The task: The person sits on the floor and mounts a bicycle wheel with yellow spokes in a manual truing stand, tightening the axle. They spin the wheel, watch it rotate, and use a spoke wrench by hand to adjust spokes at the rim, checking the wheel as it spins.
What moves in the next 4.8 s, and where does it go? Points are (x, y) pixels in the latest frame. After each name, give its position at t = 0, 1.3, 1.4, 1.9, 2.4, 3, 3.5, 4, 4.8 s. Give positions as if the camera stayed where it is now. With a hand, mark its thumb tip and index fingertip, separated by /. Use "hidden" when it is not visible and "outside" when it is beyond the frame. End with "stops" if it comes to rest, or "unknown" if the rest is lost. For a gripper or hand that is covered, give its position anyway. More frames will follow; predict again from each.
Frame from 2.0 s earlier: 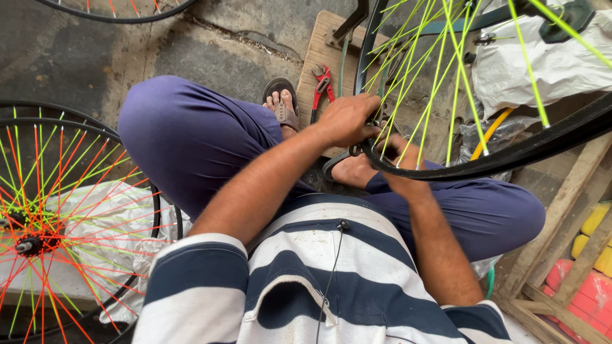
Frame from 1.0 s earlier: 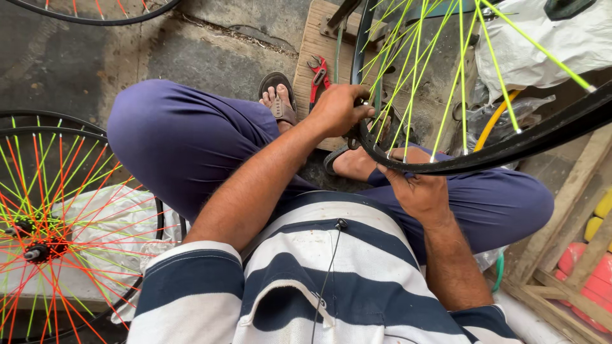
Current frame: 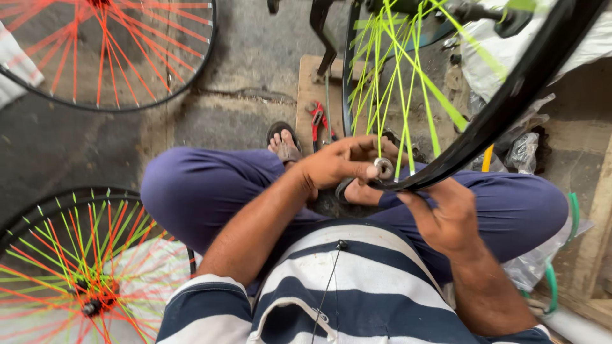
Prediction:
black bicycle wheel with yellow spokes: (449, 62) (410, 101) (411, 103) (414, 106) (421, 105) (417, 105) (418, 105) (425, 107) (417, 107)
left hand: (377, 171)/(394, 156) (355, 191)/(360, 172) (351, 192)/(355, 172) (353, 192)/(357, 174) (380, 200)/(376, 179) (343, 184)/(347, 166) (356, 193)/(357, 175) (380, 205)/(374, 188) (355, 191)/(355, 174)
right hand: (401, 191)/(404, 178) (371, 128)/(379, 114) (371, 129)/(379, 114) (371, 130)/(379, 116) (372, 131)/(379, 117) (376, 133)/(382, 115) (376, 129)/(381, 116) (378, 130)/(385, 113) (377, 129)/(381, 116)

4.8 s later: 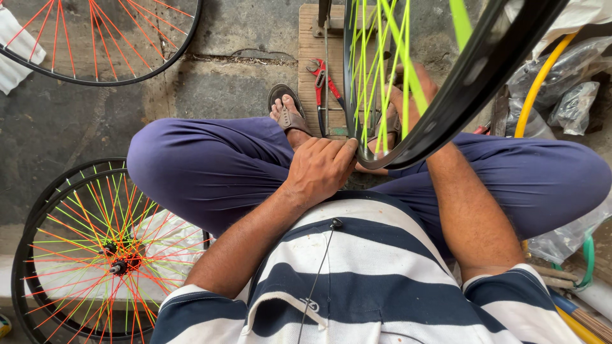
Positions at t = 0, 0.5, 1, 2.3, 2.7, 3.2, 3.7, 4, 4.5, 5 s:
black bicycle wheel with yellow spokes: (428, 57) (419, 42) outside outside outside outside outside outside outside outside
small round metal spoke wrench: hidden hidden (409, 102) (403, 119) hidden hidden hidden hidden hidden hidden
left hand: (355, 160)/(354, 141) (366, 169)/(365, 152) (364, 139)/(357, 128) (359, 136)/(352, 114) (361, 138)/(357, 119) (351, 139)/(353, 123) (356, 143)/(349, 120) (358, 140)/(354, 128) (359, 148)/(351, 132) (372, 143)/(362, 118)
right hand: (386, 87)/(392, 70) (403, 81)/(391, 67) (391, 104)/(384, 105) (386, 120)/(381, 115) (384, 122)/(379, 117) (384, 124)/(379, 119) (382, 124)/(375, 119) (383, 123)/(378, 119) (379, 122)/(373, 120) (378, 120)/(371, 119)

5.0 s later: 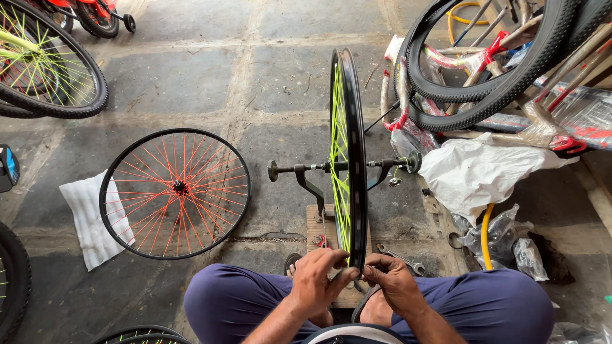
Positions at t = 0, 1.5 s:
right hand: (366, 270)/(362, 270) (376, 197)/(373, 188)

